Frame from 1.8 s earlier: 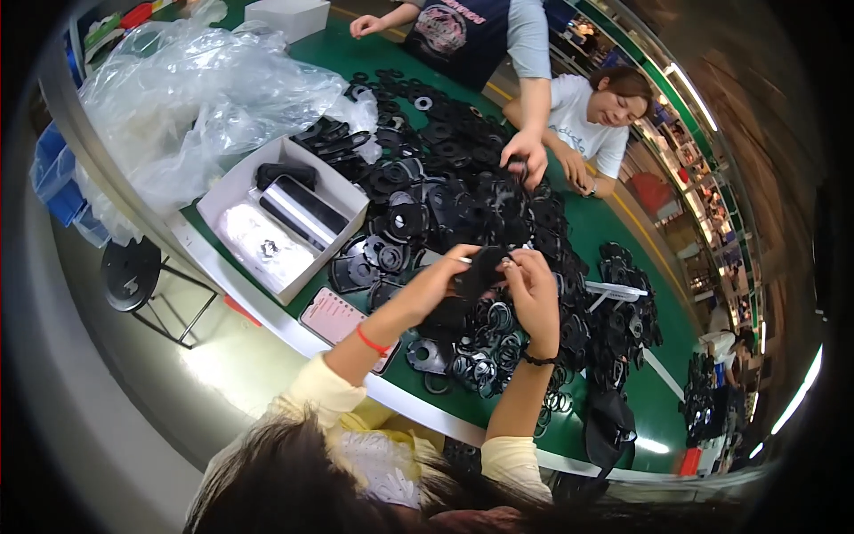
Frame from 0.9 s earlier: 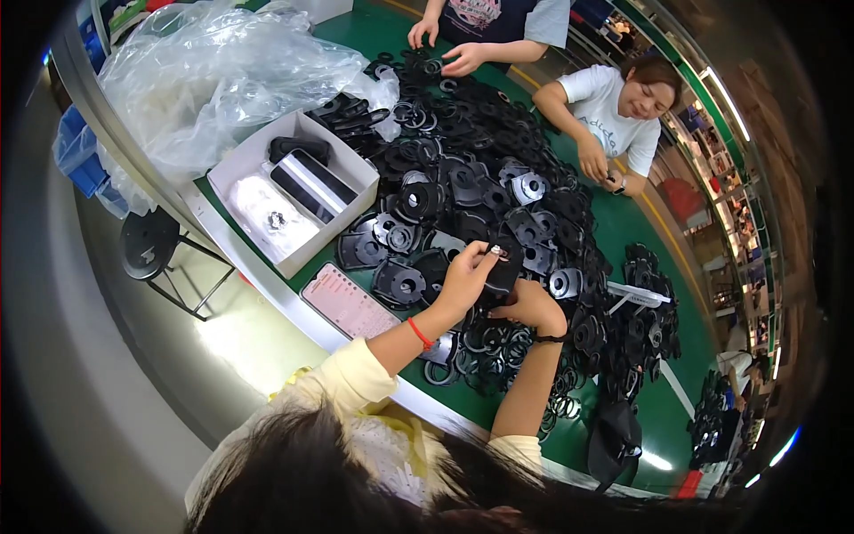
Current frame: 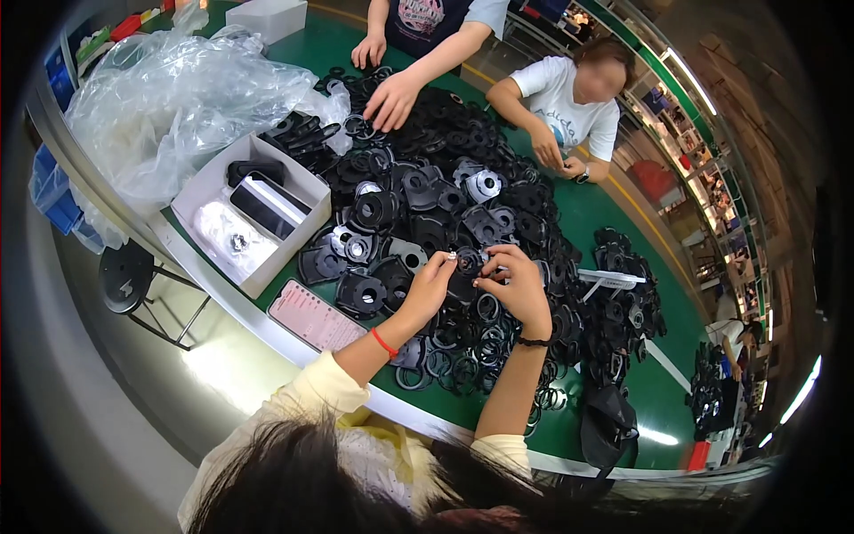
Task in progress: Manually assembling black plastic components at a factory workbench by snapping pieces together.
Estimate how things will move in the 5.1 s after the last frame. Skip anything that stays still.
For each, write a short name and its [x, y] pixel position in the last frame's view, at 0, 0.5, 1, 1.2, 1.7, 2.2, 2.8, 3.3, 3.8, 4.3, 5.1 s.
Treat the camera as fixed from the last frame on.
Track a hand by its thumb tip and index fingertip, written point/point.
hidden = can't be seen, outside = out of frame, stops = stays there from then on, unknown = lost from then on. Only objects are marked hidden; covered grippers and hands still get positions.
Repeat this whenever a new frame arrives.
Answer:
black plastic plate with round hole: [464, 276] [462, 267] [473, 279] [471, 279] [472, 277] [472, 264] [468, 262] [470, 264] [466, 256] [535, 244] [548, 271]
black plastic ring: [468, 262] [465, 257] [474, 273] [471, 274] [472, 274] [480, 272] hidden hidden hidden [518, 263] [526, 272]
left hand: [453, 259]/[456, 264] [457, 264]/[457, 263] [467, 268]/[468, 267] [462, 264]/[462, 266] [464, 264]/[462, 264] [470, 265]/[467, 251] [455, 263]/[465, 250] [461, 270]/[467, 251] [458, 257]/[466, 236] [502, 240]/[499, 248] [520, 251]/[520, 254]
right hand: [481, 282]/[488, 274] [473, 274]/[478, 250] [482, 259]/[482, 257] [478, 260]/[478, 259] [479, 258]/[479, 257] [497, 255]/[496, 271] [471, 278]/[472, 299] [472, 280]/[478, 302] [470, 275]/[478, 292] [537, 261]/[520, 281] [533, 284]/[517, 285]

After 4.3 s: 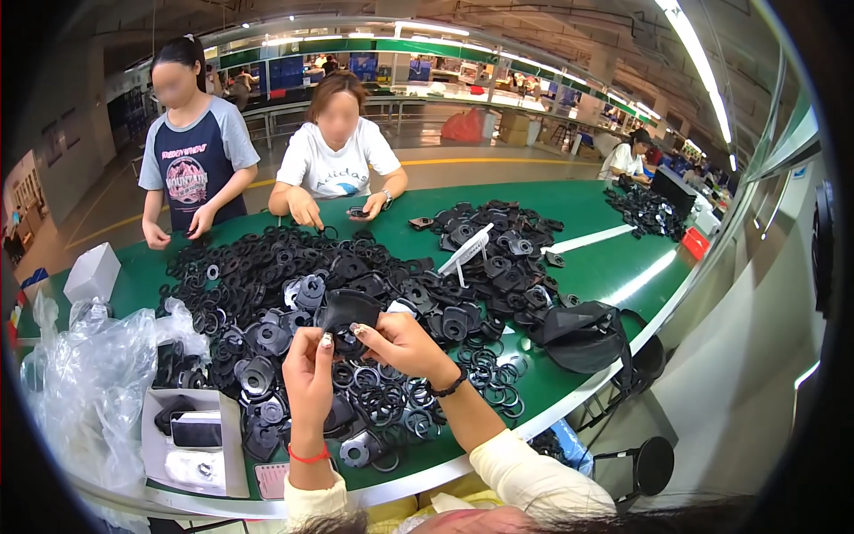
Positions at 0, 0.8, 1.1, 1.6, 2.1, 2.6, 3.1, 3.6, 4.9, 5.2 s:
black plastic plate with round hole: [347, 318] [367, 328] [365, 329] [420, 276] hidden hidden hidden hidden hidden hidden
black plastic ring: [348, 340] [354, 344] [352, 341] [417, 281] hidden hidden hidden hidden hidden hidden
black plastic plate with round hole: hidden hidden hidden hidden [452, 326] [437, 336] [354, 324] [284, 346] [276, 354] [275, 352]
left hand: [322, 338]/[329, 343] [333, 337]/[337, 338] [328, 331]/[336, 336] [358, 351]/[353, 337] [369, 383]/[358, 364] [369, 383]/[358, 362] [366, 346]/[352, 325] [288, 357]/[288, 346] [277, 360]/[287, 356] [278, 362]/[283, 353]
right hand: [356, 328]/[365, 348] [366, 347]/[361, 355] [363, 348]/[364, 364] [426, 276]/[428, 304] [448, 308]/[464, 298] [427, 314]/[435, 314] [369, 308]/[374, 316] [350, 375]/[355, 370] [333, 493]/[312, 489] [333, 478]/[310, 470]

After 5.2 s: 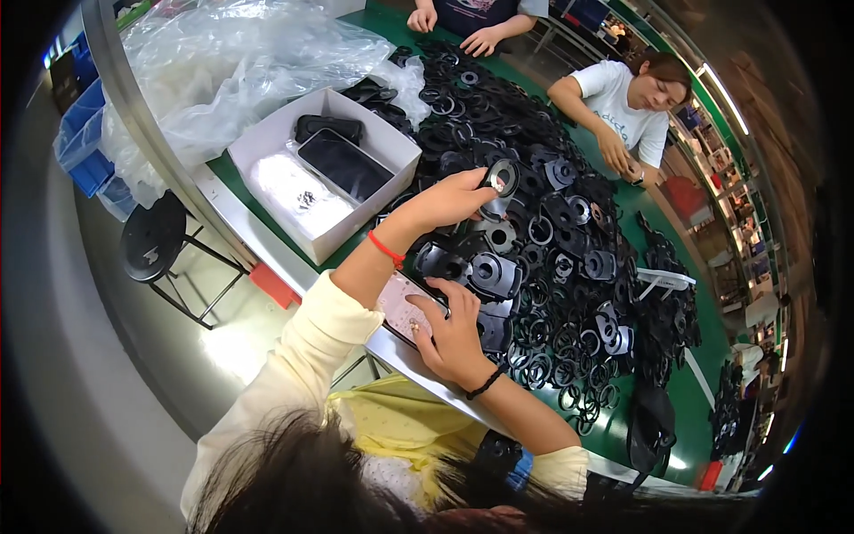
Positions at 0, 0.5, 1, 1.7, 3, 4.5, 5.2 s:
black plastic plate with round hole: [500, 180] [502, 171] [514, 196] [564, 230] [571, 284] stops
left hand: [503, 190]/[507, 189] [499, 185]/[506, 184] [515, 204]/[516, 204] [572, 249]/[567, 245] [558, 295]/[560, 288] [571, 284]/[563, 277] [571, 289]/[562, 280]
right hand: [420, 329]/[411, 301] [409, 338]/[400, 316] [412, 340]/[403, 332] [568, 300]/[560, 302] [425, 316]/[425, 274] [382, 314]/[418, 270] [380, 313]/[417, 275]

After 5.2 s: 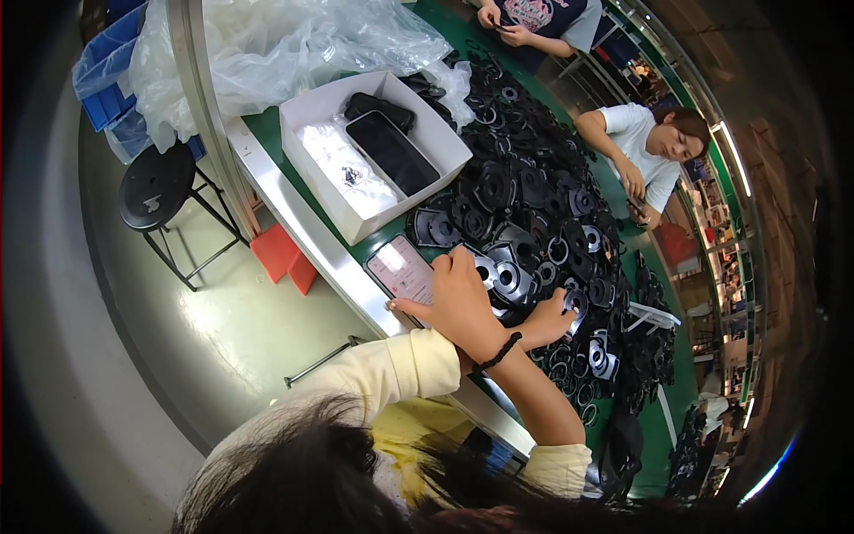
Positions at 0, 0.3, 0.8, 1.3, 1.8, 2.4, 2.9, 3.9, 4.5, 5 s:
black plastic plate with round hole: [574, 300] [574, 305] [572, 304] [564, 260] [547, 293] [544, 295] [544, 340] [538, 340] [544, 336] [549, 334]
left hand: [573, 310]/[565, 300] [574, 311]/[564, 301] [572, 312]/[563, 303] [566, 266]/[560, 257] [548, 290]/[545, 283] [550, 288]/[547, 283] [543, 326]/[540, 319] [537, 318]/[536, 323] [545, 321]/[538, 320] [551, 319]/[551, 320]
right hand: [399, 305]/[442, 273] [400, 306]/[444, 273] [399, 305]/[441, 271] [590, 309]/[595, 301] [545, 310]/[560, 298] [545, 315]/[558, 313] [558, 334]/[561, 335] [542, 345]/[558, 328] [565, 341]/[592, 319] [553, 346]/[582, 325]

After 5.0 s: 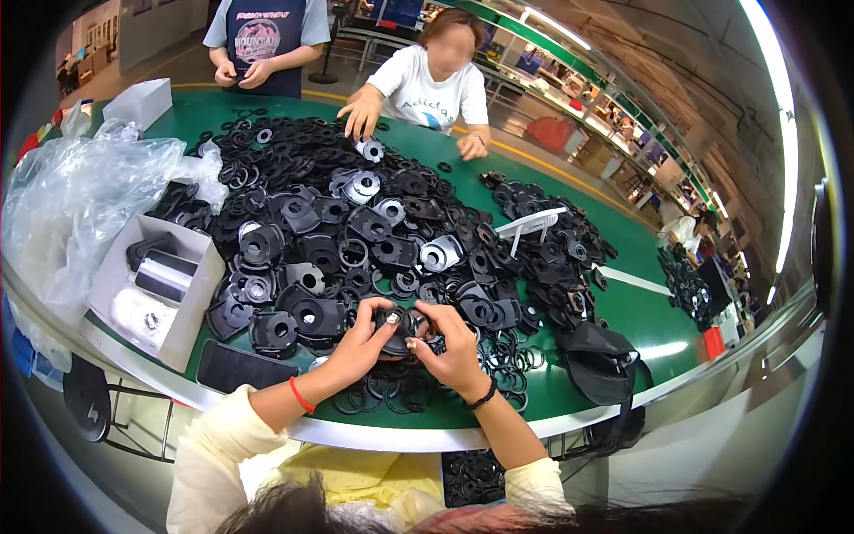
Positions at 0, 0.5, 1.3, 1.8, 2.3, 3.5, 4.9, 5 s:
black plastic plate with round hole: [399, 332] [403, 344] [405, 343] [401, 340] [408, 352] [404, 354] [398, 337] [398, 337]
black plastic ring: [398, 323] [420, 330] [409, 333] [403, 332] [410, 345] [404, 350] hidden hidden
left hand: [391, 318]/[397, 316] [397, 327]/[404, 339] [397, 335]/[399, 343] [403, 346]/[401, 312] [402, 343]/[407, 327] [395, 338]/[396, 338] [401, 338]/[398, 316] [400, 338]/[398, 314]
right hand: [412, 340]/[422, 304] [417, 332]/[420, 317] [413, 335]/[406, 322] [421, 325]/[415, 318] [418, 330]/[410, 324] [410, 335]/[412, 337] [413, 336]/[419, 351] [412, 337]/[419, 349]

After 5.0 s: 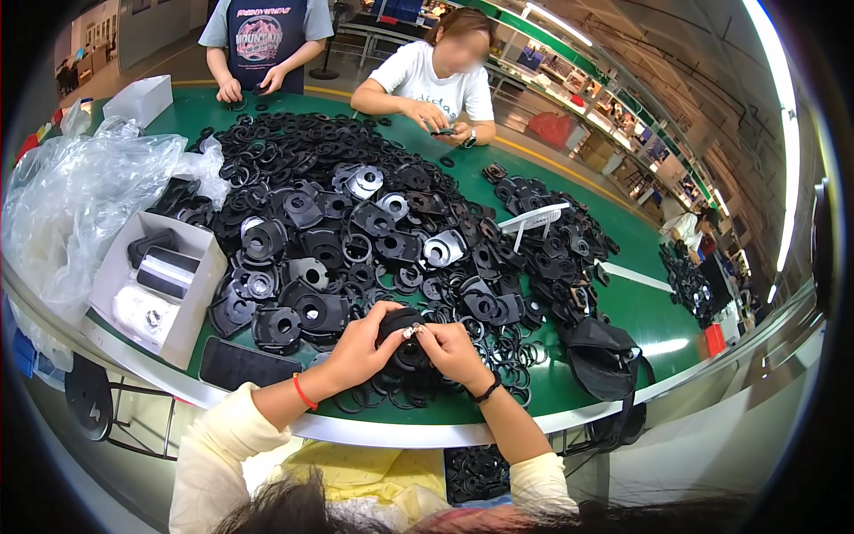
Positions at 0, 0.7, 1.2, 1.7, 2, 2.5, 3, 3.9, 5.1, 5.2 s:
black plastic plate with round hole: [402, 332] [414, 321] [411, 318] [409, 320] [419, 321] [521, 303] hidden hidden hidden hidden
black plastic plate with round hole: hidden hidden hidden hidden [481, 299] [481, 299] [426, 329] [387, 333] stops
black plastic ring: hidden hidden hidden hidden hidden hidden hidden [439, 312] [432, 305] [422, 308]
left hand: [404, 333]/[402, 309] [393, 319]/[394, 323] [388, 314]/[387, 317] [386, 313]/[387, 318] [392, 318]/[393, 325] [403, 337]/[403, 333] [404, 329]/[403, 317] [384, 317]/[382, 311] [379, 321]/[384, 304] [378, 317]/[385, 299]
right hand: [415, 332]/[422, 344] [420, 326]/[421, 340] [411, 333]/[414, 346] [410, 336]/[408, 350] [426, 330]/[431, 349] [505, 300]/[519, 295] [443, 304]/[447, 308] [438, 313]/[443, 300] [441, 304]/[431, 303] [433, 308]/[421, 308]

